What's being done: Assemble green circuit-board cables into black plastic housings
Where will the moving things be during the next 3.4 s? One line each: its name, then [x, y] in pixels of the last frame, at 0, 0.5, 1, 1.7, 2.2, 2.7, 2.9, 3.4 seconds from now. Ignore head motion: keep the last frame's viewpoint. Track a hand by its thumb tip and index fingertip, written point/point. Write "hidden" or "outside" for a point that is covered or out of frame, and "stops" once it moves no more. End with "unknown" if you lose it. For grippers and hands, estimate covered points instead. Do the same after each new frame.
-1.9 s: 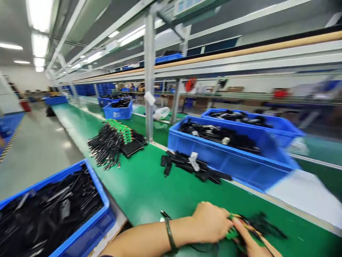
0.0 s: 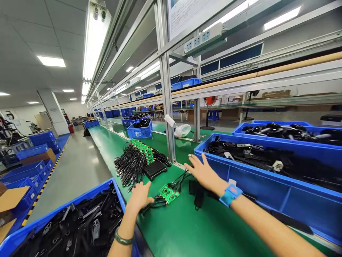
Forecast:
panel of green circuit-board cables: hidden [148, 152] [182, 147] outside outside outside outside outside
left hand: [151, 200]/[150, 183] [153, 153]/[152, 154] [170, 142]/[171, 143] outside outside outside outside outside

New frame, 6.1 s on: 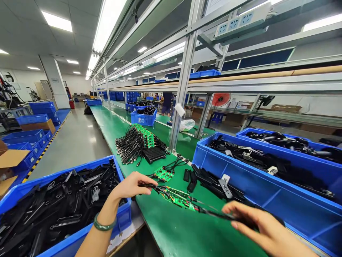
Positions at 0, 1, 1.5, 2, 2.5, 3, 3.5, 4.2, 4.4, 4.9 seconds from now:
panel of green circuit-board cables: [177, 198] [167, 182] stops
handful of black plastic housings: hidden hidden hidden [66, 220] [66, 223] [68, 222] [68, 222] [75, 209] [74, 200] [111, 170]
left hand: [153, 192]/[158, 185] [120, 199]/[122, 180] outside/[50, 208] outside/[57, 203] [51, 251]/[63, 206] [46, 242]/[66, 203] [57, 233]/[70, 205] [68, 218]/[78, 196] [69, 205]/[79, 186] [107, 171]/[119, 159]

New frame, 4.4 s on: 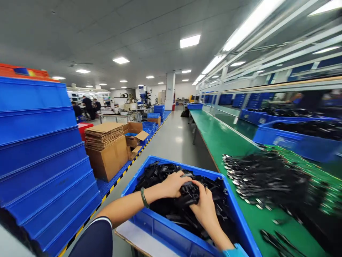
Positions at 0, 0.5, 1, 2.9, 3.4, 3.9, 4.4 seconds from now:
handful of black plastic housings: [189, 193] [254, 202] hidden hidden hidden hidden hidden
left hand: [182, 193]/[191, 182] [238, 196]/[268, 194] unknown
right hand: [189, 196]/[190, 181] [256, 218]/[264, 190] unknown

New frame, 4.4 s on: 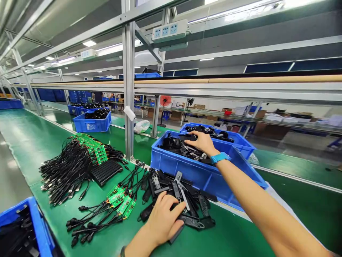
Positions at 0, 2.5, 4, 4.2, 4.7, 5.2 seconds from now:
handful of black plastic housings: [174, 200] [189, 207] stops
black plastic housing shell: hidden [183, 242] outside outside outside outside
left hand: [183, 225]/[186, 205] [178, 255]/[180, 241] outside outside outside outside

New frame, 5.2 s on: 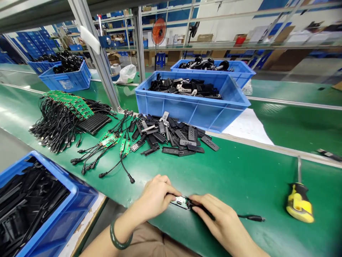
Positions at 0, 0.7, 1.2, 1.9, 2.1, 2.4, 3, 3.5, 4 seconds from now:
black cable with green circuit board: [181, 202] [181, 199] [177, 197] [180, 196] [181, 195] [180, 197] [177, 165] [181, 165] [181, 165]
black plastic housing shell: [181, 205] [181, 202] [176, 199] [179, 198] [180, 197] [179, 199] [176, 166] [180, 167] [180, 167]
black cable with green circuit board: [125, 146] [125, 146] [125, 146] [125, 146] [125, 146] [125, 146] [115, 144] [122, 140] [204, 204]
black plastic housing shell: hidden hidden hidden hidden hidden hidden hidden [180, 158] [178, 151]
left hand: [175, 197]/[182, 196] [175, 196]/[183, 193] [161, 194]/[167, 193] [165, 192]/[172, 193] [168, 191]/[170, 193] [168, 193]/[166, 198] [111, 152]/[115, 149] [103, 161]/[109, 152] [167, 155]/[173, 149]
right hand: [195, 205]/[188, 204] [197, 206]/[186, 201] [188, 202]/[176, 198] [188, 198]/[177, 196] [188, 198]/[177, 195] [187, 201]/[176, 198] [184, 170]/[176, 163] unknown

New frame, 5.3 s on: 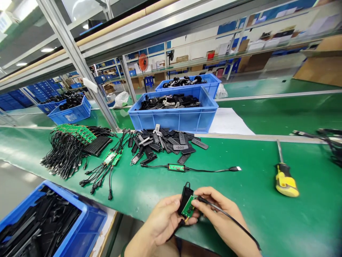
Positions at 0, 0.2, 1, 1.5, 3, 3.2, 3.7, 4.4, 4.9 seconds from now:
black cable with green circuit board: [189, 206] [189, 209] [189, 206] [189, 204] [179, 204] [180, 205] [178, 198] stops
black plastic housing shell: [185, 198] [187, 200] [190, 202] [189, 201] [177, 203] [178, 203] [184, 199] [179, 200] [179, 197]
left hand: [186, 200]/[195, 201] [187, 206]/[197, 205] [189, 207]/[189, 209] [188, 209]/[189, 211] [175, 202]/[182, 201] [174, 203]/[182, 201] unknown
right hand: [192, 199]/[194, 199] [192, 199]/[194, 202] [190, 198]/[188, 191] [189, 198]/[188, 196] [196, 209]/[183, 205] [198, 213]/[184, 207] [184, 207]/[179, 194] [191, 206]/[178, 202] [195, 204]/[179, 201]

